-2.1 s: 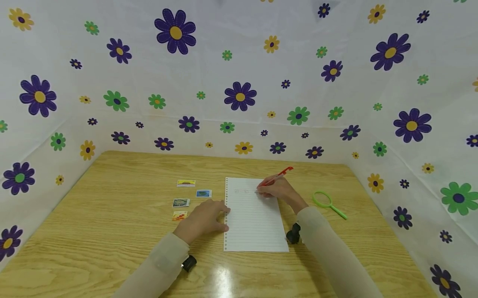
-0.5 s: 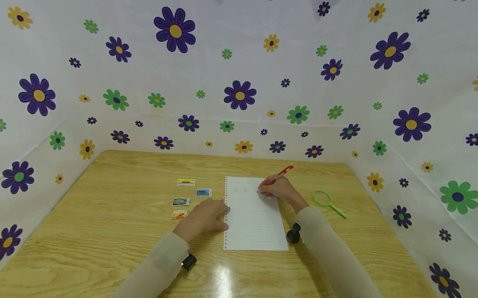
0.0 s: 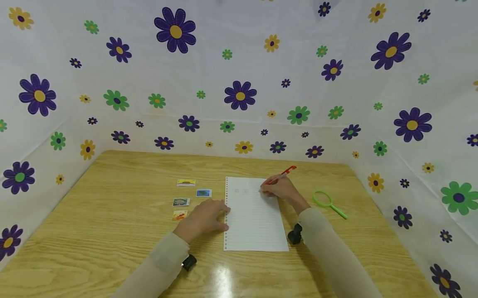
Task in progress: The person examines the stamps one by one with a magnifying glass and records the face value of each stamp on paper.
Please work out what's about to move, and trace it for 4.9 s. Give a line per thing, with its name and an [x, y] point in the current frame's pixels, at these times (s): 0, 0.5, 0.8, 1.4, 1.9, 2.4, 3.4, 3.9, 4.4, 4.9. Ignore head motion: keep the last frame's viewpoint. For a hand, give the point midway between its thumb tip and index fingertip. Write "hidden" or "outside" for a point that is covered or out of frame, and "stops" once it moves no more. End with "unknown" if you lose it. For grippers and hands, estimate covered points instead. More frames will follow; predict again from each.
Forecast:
red pen: [279, 177] [278, 176] [278, 177] [281, 176] [286, 186] [294, 203] [299, 211] stops
right hand: [262, 186] [263, 186] [263, 186] [265, 183] [275, 184] [286, 188] [294, 192] [295, 194] stops

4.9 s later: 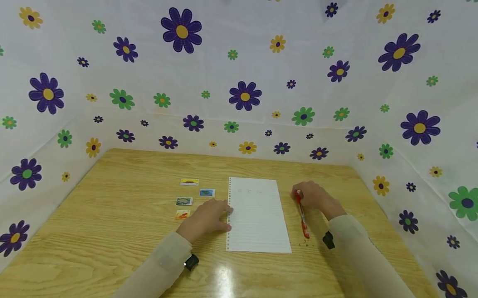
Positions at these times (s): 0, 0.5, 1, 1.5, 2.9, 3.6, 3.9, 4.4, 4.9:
left hand: [234, 218] [234, 218] [234, 218] [234, 218] [226, 204] [208, 189] stops
right hand: [298, 197] [298, 198] [298, 200] [296, 200] [304, 199] [316, 200] [317, 200] [320, 200] [323, 201]

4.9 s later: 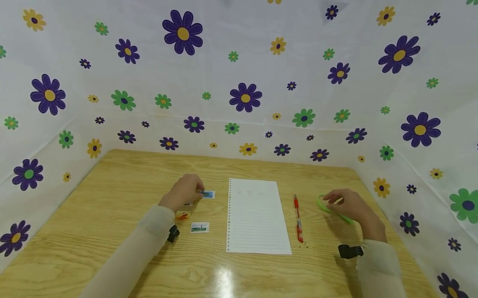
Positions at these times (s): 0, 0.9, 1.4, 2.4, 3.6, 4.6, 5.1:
green magnifying glass: [335, 209] [335, 209] [335, 209] [307, 202] [250, 191] [227, 194] [224, 195]
right hand: [324, 202] [334, 205] [334, 209] [308, 200] [253, 189] [230, 193] [228, 194]

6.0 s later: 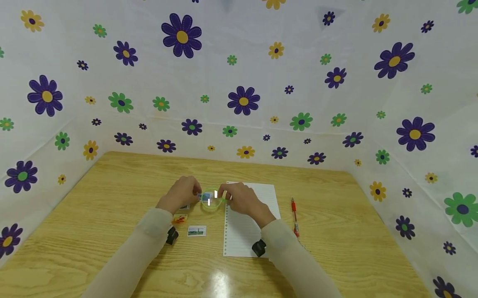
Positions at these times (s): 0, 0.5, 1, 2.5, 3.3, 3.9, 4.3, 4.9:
green magnifying glass: [222, 198] [222, 198] [222, 198] [278, 199] [306, 201] [320, 205] [325, 207] [328, 210]
right hand: [226, 197] [226, 198] [226, 199] [279, 199] [306, 203] [319, 204] [326, 207] [328, 209]

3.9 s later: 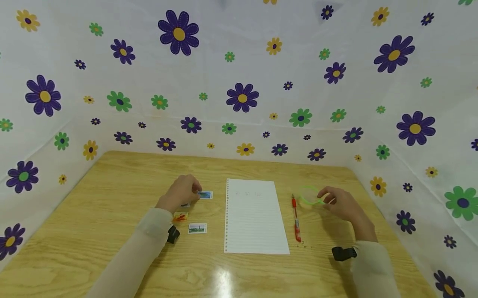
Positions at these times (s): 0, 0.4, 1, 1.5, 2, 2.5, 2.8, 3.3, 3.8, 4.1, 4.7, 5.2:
green magnifying glass: [320, 201] [325, 204] [328, 207] [332, 210] [334, 211] [334, 211] [335, 211] [334, 213] [334, 213] [334, 213] hidden hidden
right hand: [319, 201] [326, 203] [328, 205] [332, 208] [333, 209] [334, 210] [335, 210] [332, 204] [321, 202] [315, 203] [301, 205] [302, 206]

